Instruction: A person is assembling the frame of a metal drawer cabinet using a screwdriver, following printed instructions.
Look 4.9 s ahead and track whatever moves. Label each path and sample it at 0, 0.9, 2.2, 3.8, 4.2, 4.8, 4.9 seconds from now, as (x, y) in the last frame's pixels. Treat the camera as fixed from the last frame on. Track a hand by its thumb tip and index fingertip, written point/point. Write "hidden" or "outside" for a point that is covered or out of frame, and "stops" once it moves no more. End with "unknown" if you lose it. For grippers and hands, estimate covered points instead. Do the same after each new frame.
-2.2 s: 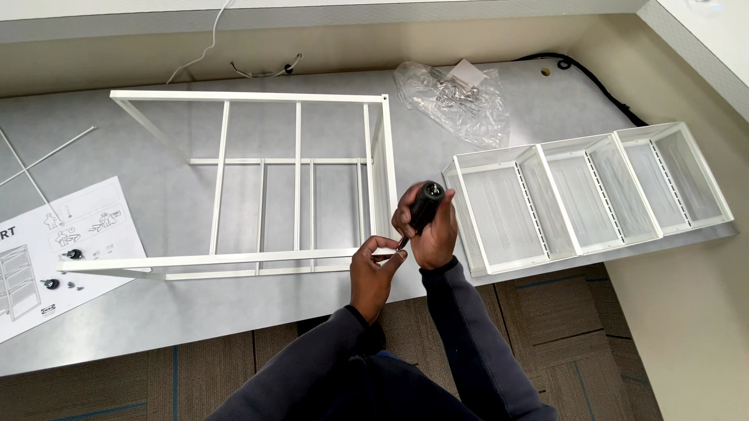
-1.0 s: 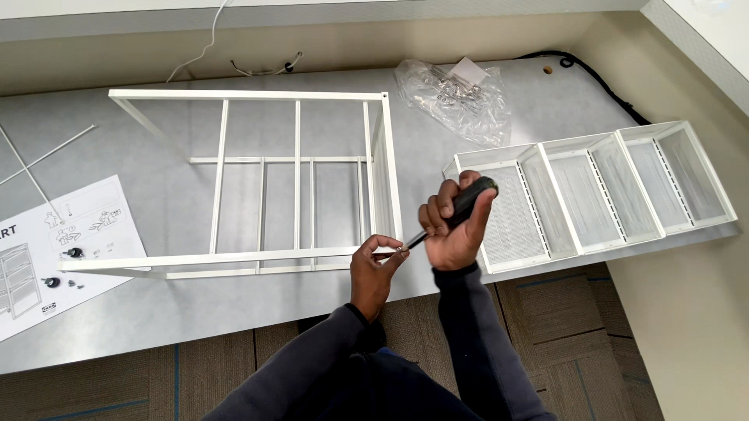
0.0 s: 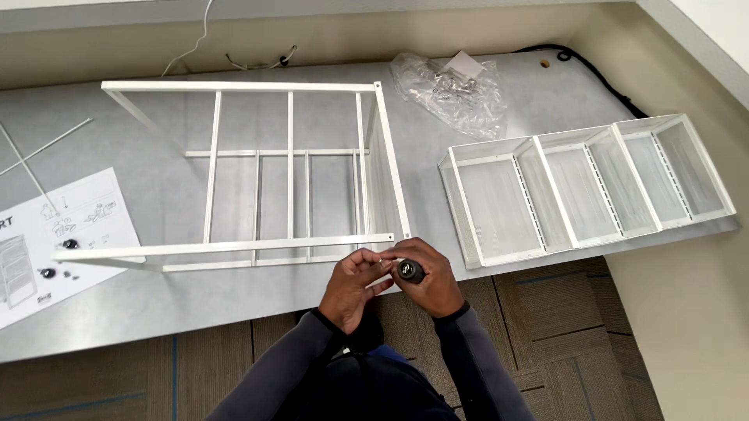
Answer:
black and yellow-green screwdriver: (408, 271) (315, 333) (408, 302) (392, 165) (430, 195) (400, 284) (386, 285)
white metal cabinet frame: (258, 179) (258, 179) (258, 179) (244, 160) (241, 160) (246, 158) (248, 157)
left hand: (390, 262)/(385, 261) (125, 315)/(127, 313) (133, 274)/(140, 261) (69, 120)/(85, 147) (111, 139)/(99, 132) (360, 219)/(384, 201) (360, 217)/(386, 203)
right hand: (389, 264)/(381, 254) (304, 341)/(304, 334) (397, 281)/(418, 268) (387, 168)/(396, 148) (423, 178)/(426, 184) (393, 309)/(410, 291) (383, 307)/(396, 291)

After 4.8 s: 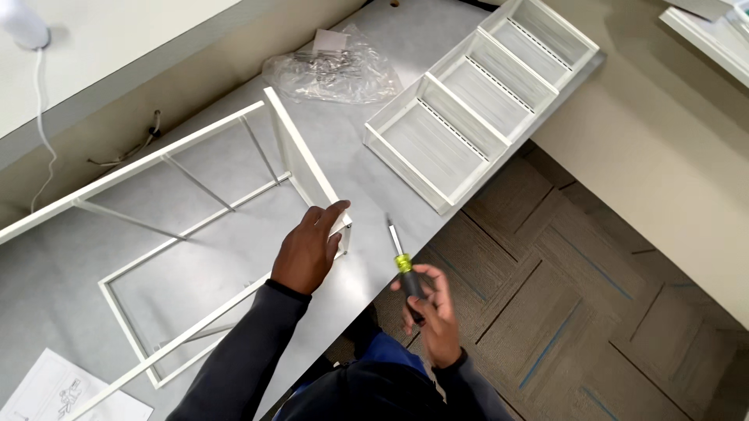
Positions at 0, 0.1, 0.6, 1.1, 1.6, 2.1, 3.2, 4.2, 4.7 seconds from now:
black and yellow-green screwdriver: (405, 269) (394, 277) (380, 273) (379, 274) (380, 275) (377, 272) (382, 273) (384, 272) (392, 281)
left hand: (335, 238)/(346, 209) (334, 236)/(349, 209) (334, 236)/(349, 215) (335, 234)/(352, 214) (345, 232)/(357, 219) (345, 232)/(353, 220) (348, 230)/(361, 219) (353, 238)/(363, 230) (353, 241)/(362, 233)
right hand: (413, 293)/(416, 268) (404, 297)/(405, 277) (389, 291)/(390, 278) (399, 274)/(367, 284) (391, 279)/(376, 287) (374, 285)/(373, 285) (393, 280)/(387, 279) (392, 279)/(395, 276) (406, 296)/(396, 284)

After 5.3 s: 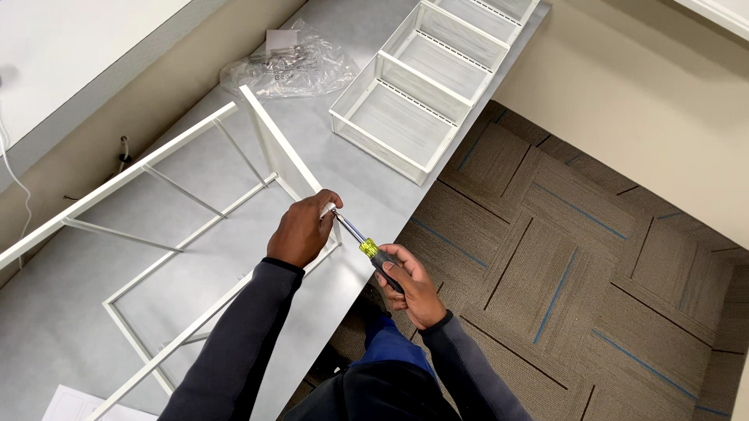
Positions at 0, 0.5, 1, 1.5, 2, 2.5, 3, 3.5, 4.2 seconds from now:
right hand: (387, 260)/(376, 252) (370, 255)/(369, 255) (382, 257)/(371, 253) (376, 262)/(375, 255) (379, 254)/(381, 255) (373, 261)/(381, 257) (380, 260)/(381, 255) (372, 265)/(383, 248) (375, 266)/(381, 255)

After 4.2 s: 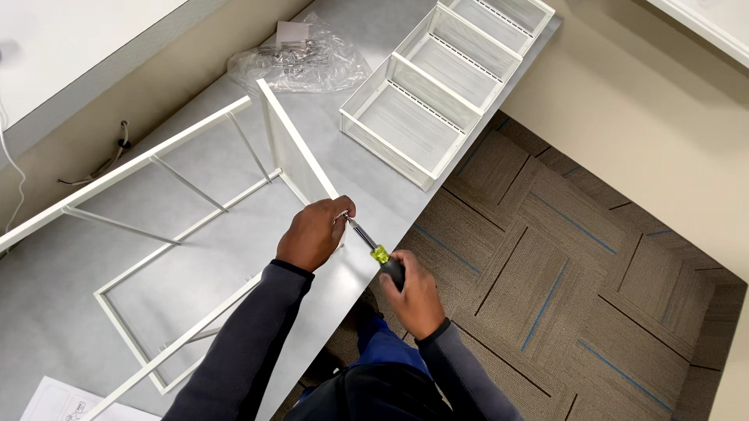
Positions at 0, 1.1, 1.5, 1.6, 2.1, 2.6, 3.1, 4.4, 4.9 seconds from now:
black and yellow-green screwdriver: (380, 255) (381, 255) (402, 255) (392, 240) (372, 212) (364, 206) (363, 209) (363, 230) (368, 266)
white metal cabinet frame: (181, 246) (178, 247) (176, 247) (177, 246) (173, 247) (169, 249) (168, 248) (168, 253) (162, 255)
left hand: (339, 221)/(349, 221) (339, 220)/(349, 220) (340, 219)/(349, 218) (341, 218)/(349, 217) (345, 216)/(350, 211) (341, 217)/(349, 209) (341, 223)/(348, 208) (334, 225)/(337, 199) (334, 225)/(342, 214)
right hand: (385, 272)/(391, 261) (382, 271)/(388, 254) (376, 253)/(384, 255) (369, 236)/(372, 238) (347, 213)/(353, 217) (354, 211)/(361, 222) (356, 217)/(362, 229) (357, 228)/(350, 232) (372, 271)/(360, 273)

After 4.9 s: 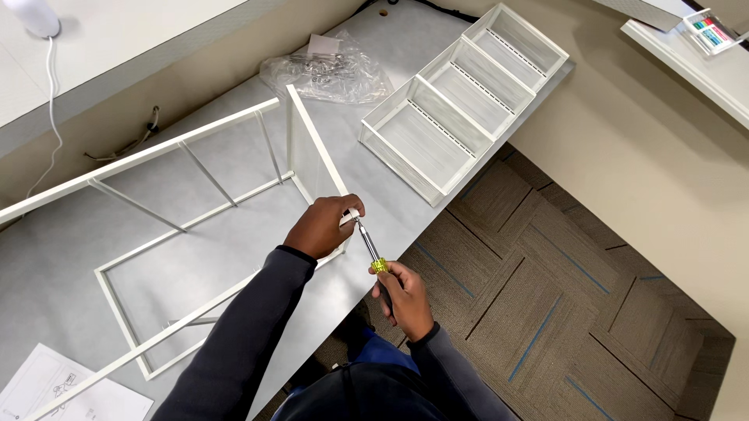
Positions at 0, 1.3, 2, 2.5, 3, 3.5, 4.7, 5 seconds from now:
black and yellow-green screwdriver: (379, 267) (383, 262) (383, 270) (383, 276) (335, 327) (279, 383) (383, 253) (378, 244)
white metal cabinet frame: (190, 230) (185, 235) (186, 237) (184, 245) (169, 267) (169, 267) (181, 262) (184, 248)
left hand: (351, 224)/(359, 215) (349, 224)/(361, 226) (351, 229)/(360, 225) (361, 225)/(354, 231) (274, 331)/(278, 328) outside (275, 274)/(288, 280) (258, 256)/(284, 269)
right hand: (382, 272)/(371, 273) (382, 272)/(387, 259) (381, 278)/(387, 261) (378, 284)/(381, 267) (337, 332)/(331, 317) (282, 390)/(273, 376) (364, 256)/(371, 248) (364, 247)/(368, 236)

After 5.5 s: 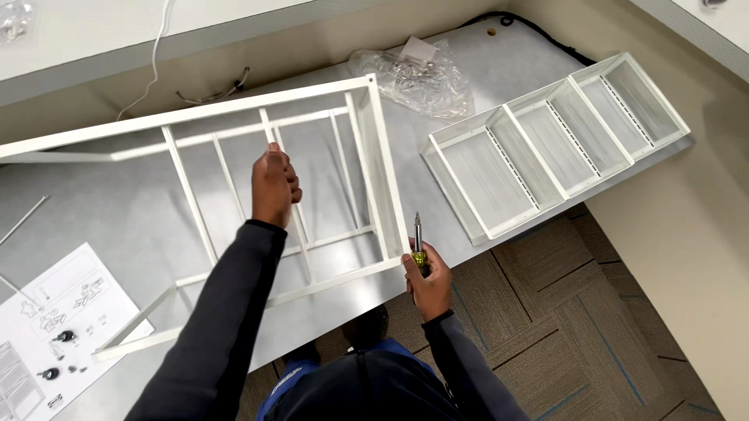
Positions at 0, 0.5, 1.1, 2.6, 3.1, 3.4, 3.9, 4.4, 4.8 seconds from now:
black and yellow-green screwdriver: (419, 257) (452, 252) (477, 225) (438, 208) (437, 206) (437, 199) (438, 199) (442, 195) (441, 194)
white metal cabinet frame: (246, 208) (252, 199) (282, 199) (252, 204) (256, 202) (258, 197) (262, 196) (266, 191) (270, 189)
left hand: (270, 144)/(281, 171) (278, 136)/(288, 151) (413, 231)/(403, 197) (415, 244)/(415, 225) stops
right hand: (408, 256)/(410, 243) (458, 262)/(459, 244) (482, 228)/(502, 210) (452, 206)/(442, 188) (476, 179)/(425, 204) (457, 191)/(435, 180) (466, 186)/(427, 187) (470, 186)/(440, 177) (466, 180)/(435, 181)

